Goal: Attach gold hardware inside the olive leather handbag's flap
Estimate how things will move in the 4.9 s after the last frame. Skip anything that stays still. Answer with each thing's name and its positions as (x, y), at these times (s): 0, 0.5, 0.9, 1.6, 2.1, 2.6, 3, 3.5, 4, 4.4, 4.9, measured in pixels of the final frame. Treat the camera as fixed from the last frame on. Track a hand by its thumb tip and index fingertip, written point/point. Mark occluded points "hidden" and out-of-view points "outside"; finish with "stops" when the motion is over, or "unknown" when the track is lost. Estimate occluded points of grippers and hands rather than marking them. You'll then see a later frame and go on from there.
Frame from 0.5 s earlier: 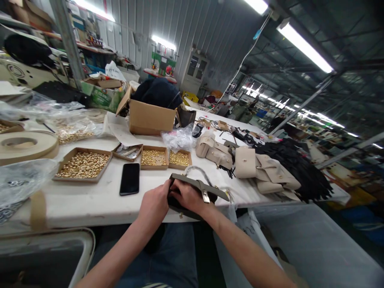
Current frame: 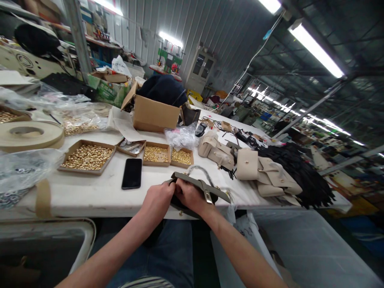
olive leather handbag: (195, 196) (191, 196) (189, 196) (185, 195) (186, 196) (186, 196) (189, 196) (188, 198) (187, 198) (189, 196) (190, 187)
small gold hardware piece: hidden hidden hidden hidden hidden hidden hidden hidden hidden (162, 144) (179, 185)
right hand: (177, 188)/(178, 189) (177, 182)/(173, 173) (171, 167)/(171, 169) (152, 161)/(153, 159) (158, 150)/(161, 151) (158, 140)/(160, 147) (160, 141)/(161, 144) (155, 158)/(159, 156) (157, 156)/(157, 158) (162, 144)/(161, 145) (182, 187)/(177, 190)

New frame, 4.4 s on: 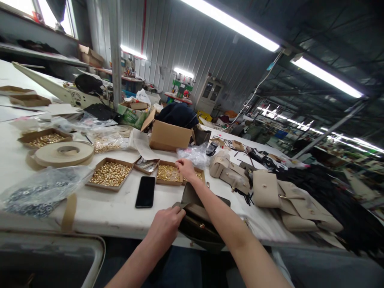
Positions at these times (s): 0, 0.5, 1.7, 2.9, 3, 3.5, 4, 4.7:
olive leather handbag: (202, 220) (204, 210) (209, 215) (208, 233) (208, 235) (212, 225) stops
small gold hardware piece: (176, 163) (192, 207) hidden hidden hidden hidden hidden (194, 212)
left hand: (174, 218)/(182, 218) (177, 217)/(184, 215) (182, 216)/(184, 215) (181, 225)/(189, 221) (181, 225)/(189, 219) (182, 215)/(184, 211) (189, 213)/(194, 215) (190, 213)/(194, 214)
right hand: (175, 162)/(175, 164) (196, 209)/(191, 213) (190, 213)/(188, 214) (181, 229)/(180, 227) (181, 231)/(180, 229) (190, 224)/(186, 221) (195, 218)/(191, 218) (197, 213)/(195, 215)

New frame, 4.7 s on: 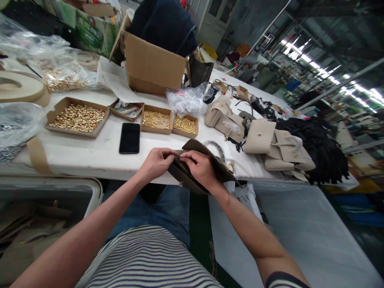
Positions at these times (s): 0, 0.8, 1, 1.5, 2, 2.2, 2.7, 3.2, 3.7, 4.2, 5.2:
olive leather handbag: (198, 168) (196, 168) (196, 168) (196, 168) (196, 167) (196, 167) (200, 169) (188, 170) (187, 166) (195, 162) (195, 163)
small gold hardware piece: (179, 157) (179, 159) (179, 159) (180, 157) (180, 156) (180, 156) (180, 162) (179, 167) (179, 166) (178, 153) (179, 154)
left hand: (175, 157)/(180, 158) (177, 158)/(180, 157) (176, 158)/(181, 156) (176, 158)/(178, 160) (176, 157)/(179, 158) (176, 157)/(179, 158) (178, 162)/(181, 163) (169, 172)/(177, 168) (169, 168)/(176, 161) (175, 154)/(179, 158) (175, 157)/(180, 160)
right hand: (183, 158)/(180, 159) (183, 159)/(180, 162) (183, 158)/(181, 161) (184, 156)/(182, 159) (184, 155)/(183, 159) (184, 155)/(183, 158) (187, 163)/(182, 165) (187, 167)/(182, 167) (185, 166)/(180, 165) (184, 153)/(181, 154) (182, 151)/(183, 154)

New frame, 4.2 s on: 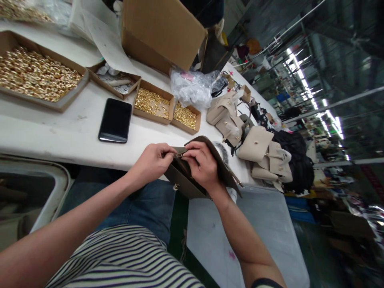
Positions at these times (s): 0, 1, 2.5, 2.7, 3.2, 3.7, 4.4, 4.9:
left hand: (174, 155)/(178, 160) (175, 160)/(179, 164) (169, 170)/(178, 165) (169, 166)/(176, 165) (171, 160)/(175, 163) (170, 159)/(176, 158) stops
right hand: (186, 156)/(182, 158) (185, 154)/(186, 158) (182, 163)/(176, 159) (182, 164)/(176, 161) (181, 164)/(175, 163) (179, 162)/(178, 166) (183, 160)/(178, 160) (177, 161)/(182, 165)

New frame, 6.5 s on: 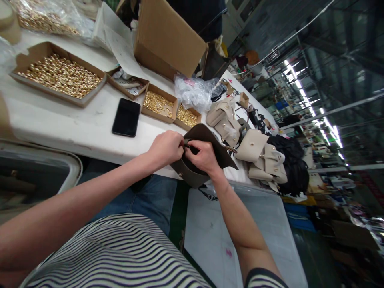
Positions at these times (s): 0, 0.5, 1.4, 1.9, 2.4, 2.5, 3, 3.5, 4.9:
left hand: (179, 148)/(180, 150) (180, 148)/(178, 149) (182, 144)/(183, 145) (182, 144)/(182, 145) (183, 146)/(183, 147) (183, 145)/(182, 147) (186, 143)/(184, 144) stops
right hand: (185, 149)/(186, 153) (185, 150)/(185, 153) (189, 146)/(187, 149) (188, 146)/(186, 147) (188, 146)/(188, 149) (188, 146)/(189, 149) (189, 143)/(189, 148) stops

